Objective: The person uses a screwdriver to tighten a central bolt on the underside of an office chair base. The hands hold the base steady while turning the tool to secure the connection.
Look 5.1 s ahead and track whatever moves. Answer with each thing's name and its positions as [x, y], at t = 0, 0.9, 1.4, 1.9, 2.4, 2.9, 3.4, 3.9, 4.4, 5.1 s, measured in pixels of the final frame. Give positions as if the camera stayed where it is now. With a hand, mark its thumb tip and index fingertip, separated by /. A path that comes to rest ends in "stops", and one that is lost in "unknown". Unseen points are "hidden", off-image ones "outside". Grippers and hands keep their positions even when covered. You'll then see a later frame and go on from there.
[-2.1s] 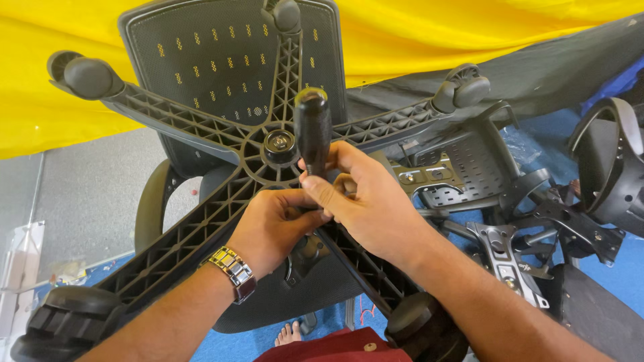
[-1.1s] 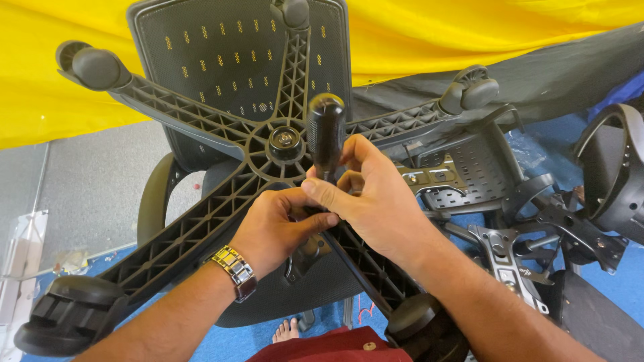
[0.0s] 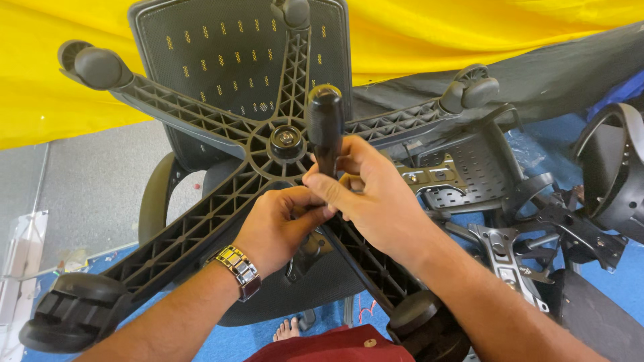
black-handled screwdriver: [325, 136] [323, 139] [333, 143] [330, 136] [326, 134] [319, 130] [327, 130] [318, 131] [316, 131] [342, 144]
left hand: [332, 209]/[340, 202] [332, 214]/[338, 207] [333, 214]/[335, 207] [331, 213]/[337, 204] [334, 208]/[341, 201] [330, 210]/[342, 203] [329, 212]/[334, 208] [329, 208]/[333, 209] [335, 204]/[341, 200] [346, 208]/[331, 167]
right hand: [314, 181]/[321, 166] [314, 183]/[321, 171] [313, 189]/[320, 169] [313, 178]/[315, 165] [320, 183]/[315, 156] [318, 179]/[311, 157] [321, 173]/[310, 157] [315, 172]/[307, 161] [317, 170]/[312, 156] [317, 173]/[317, 156]

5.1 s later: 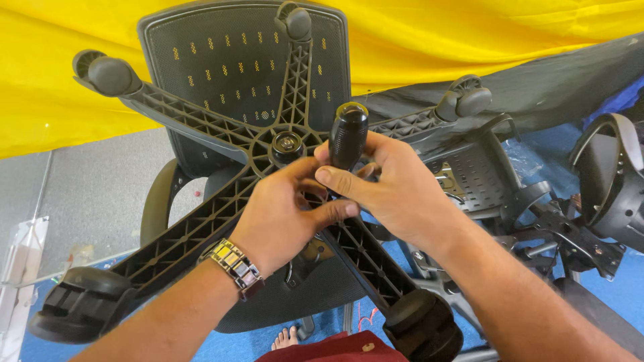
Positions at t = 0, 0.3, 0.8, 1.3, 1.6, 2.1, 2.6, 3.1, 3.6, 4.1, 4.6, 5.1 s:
left hand: [348, 212]/[333, 171] [341, 187]/[333, 170] [351, 189]/[347, 170] [349, 198]/[335, 172] [347, 189]/[344, 168] [346, 192]/[339, 174] [350, 199]/[333, 161] [348, 194]/[336, 175] [348, 188]/[343, 171] [348, 190]/[340, 165] [349, 194]/[336, 170] [351, 188]/[338, 164]
right hand: [320, 176]/[321, 160] [347, 153]/[335, 119] [341, 157]/[339, 131] [323, 160]/[341, 135] [342, 152]/[338, 121] [336, 154]/[331, 119] [329, 156]/[339, 128] [333, 160]/[337, 126] [347, 156]/[337, 122] [338, 154]/[333, 121] [326, 150]/[338, 122] [339, 157]/[335, 122]

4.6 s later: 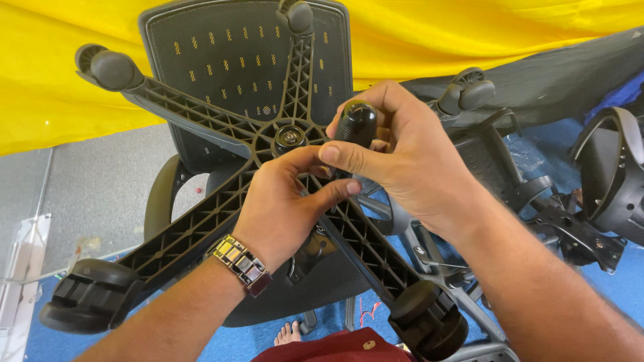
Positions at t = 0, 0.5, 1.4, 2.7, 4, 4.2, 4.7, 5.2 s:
right hand: [327, 145]/[339, 116] [341, 152]/[336, 116] [351, 146]/[334, 115] [348, 143]/[341, 105] [354, 147]/[341, 111] [335, 146]/[347, 113] [334, 149]/[346, 112] [345, 154]/[336, 108]

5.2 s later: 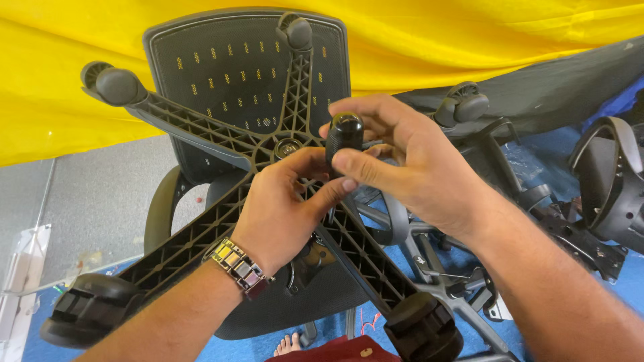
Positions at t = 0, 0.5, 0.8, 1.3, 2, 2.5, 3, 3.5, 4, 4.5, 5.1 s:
left hand: [353, 185]/[340, 164] [355, 182]/[343, 155] [356, 180]/[334, 151] [355, 177]/[343, 147] [360, 173]/[342, 140] [358, 181]/[343, 147] [350, 172]/[340, 148] [350, 177]/[339, 151] [355, 183]/[342, 152] [353, 190]/[347, 157] [365, 198]/[347, 155]
right hand: [345, 161]/[336, 117] [349, 152]/[336, 115] [342, 148]/[337, 110] [354, 151]/[345, 106] [344, 153]/[352, 123] [342, 155]/[357, 125] [337, 167]/[338, 122] [346, 159]/[348, 111] [358, 153]/[350, 119] [354, 157]/[343, 117] [343, 157]/[343, 125]

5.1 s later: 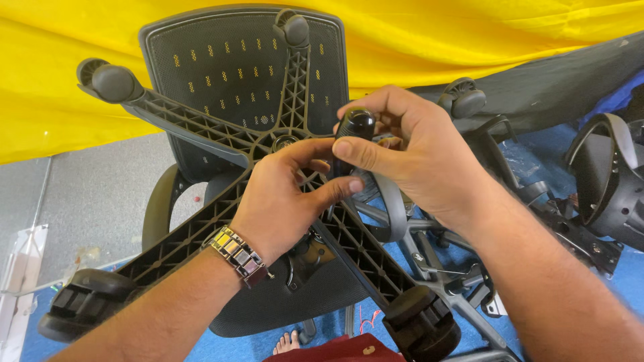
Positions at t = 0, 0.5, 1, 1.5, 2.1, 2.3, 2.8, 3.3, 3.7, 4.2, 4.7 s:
left hand: [363, 188]/[345, 146] [363, 189]/[347, 153] [364, 198]/[345, 161] [364, 193]/[345, 160] [351, 187]/[337, 159] [360, 186]/[339, 145] [359, 192]/[341, 156] [360, 197]/[345, 159] [357, 192]/[346, 157] [347, 183]/[336, 156] [358, 193]/[339, 154]
right hand: [342, 147]/[341, 116] [342, 150]/[349, 118] [338, 147]/[349, 117] [330, 155]/[349, 124] [349, 158]/[341, 111] [345, 152]/[340, 116] [337, 153]/[351, 119] [336, 153]/[343, 122] [346, 154]/[338, 122] [347, 151]/[347, 114] [339, 152]/[341, 125]

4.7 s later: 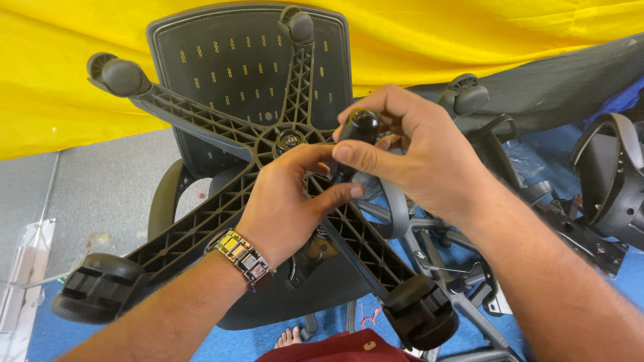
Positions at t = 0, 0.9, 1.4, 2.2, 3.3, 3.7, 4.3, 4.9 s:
black-handled screwdriver: [355, 140] [347, 139] [350, 136] [342, 146] [372, 122] [396, 99] [369, 128] [363, 129]
left hand: [361, 193]/[342, 153] [340, 179]/[335, 153] [341, 183]/[337, 160] [346, 191]/[335, 175] [329, 183]/[335, 170] [329, 206]/[328, 181] [328, 204]/[324, 183] [396, 260]/[401, 257]
right hand: [342, 151]/[344, 124] [347, 138]/[335, 105] [348, 144]/[334, 106] [323, 159]/[337, 124] [368, 125]/[360, 100] [391, 101]/[383, 80] [362, 131]/[357, 112] [357, 140]/[352, 117]

